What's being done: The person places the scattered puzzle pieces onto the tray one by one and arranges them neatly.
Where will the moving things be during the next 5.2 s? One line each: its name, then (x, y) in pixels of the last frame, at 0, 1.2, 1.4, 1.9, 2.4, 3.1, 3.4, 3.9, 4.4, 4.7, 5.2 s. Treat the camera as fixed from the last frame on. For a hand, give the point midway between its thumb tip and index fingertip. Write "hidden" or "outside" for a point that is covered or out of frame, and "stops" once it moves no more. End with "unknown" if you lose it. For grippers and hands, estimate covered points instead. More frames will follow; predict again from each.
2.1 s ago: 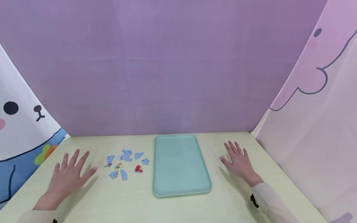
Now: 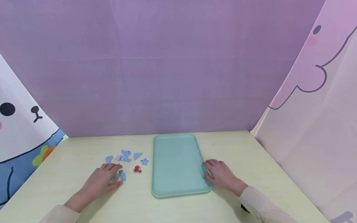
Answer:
elongated light blue puzzle piece: (123, 176) (123, 176) (123, 175) (123, 176) (126, 171) (134, 163) (140, 160) (151, 155) (158, 150) (160, 148) (161, 146)
left hand: (120, 175) (122, 176) (122, 175) (122, 176) (124, 172) (132, 164) (138, 161) (150, 156) (156, 151) (159, 150) (160, 147)

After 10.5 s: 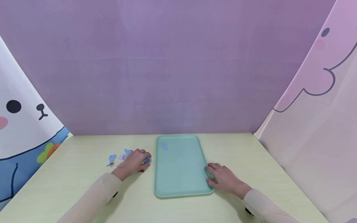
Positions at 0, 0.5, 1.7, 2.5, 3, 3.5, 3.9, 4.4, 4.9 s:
star-shaped light blue puzzle piece: (147, 161) (147, 158) (164, 150) (171, 146) (174, 144) (175, 143) stops
left hand: (149, 161) (149, 158) (166, 151) (172, 147) (175, 145) (176, 143) stops

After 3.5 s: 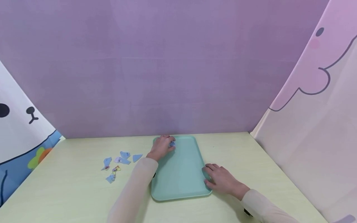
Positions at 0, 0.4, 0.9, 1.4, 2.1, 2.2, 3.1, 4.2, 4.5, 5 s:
left hand: (173, 145) (173, 145) (174, 144) (175, 143) (170, 144) (168, 144) (152, 151) (142, 169) (139, 172) (137, 173)

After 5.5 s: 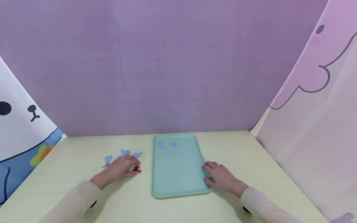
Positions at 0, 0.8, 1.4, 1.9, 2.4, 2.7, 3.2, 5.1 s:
red puzzle piece: (137, 169) (137, 168) (141, 162) (152, 160) (163, 155) (169, 151) (175, 147) (184, 142)
left hand: (137, 170) (137, 170) (141, 163) (153, 160) (163, 156) (169, 152) (175, 148) (185, 143)

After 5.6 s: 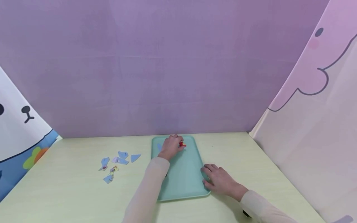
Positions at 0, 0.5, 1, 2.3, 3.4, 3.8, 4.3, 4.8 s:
left hand: (182, 145) (183, 145) (184, 144) (178, 144) (155, 154) (145, 155) (136, 157) (133, 158)

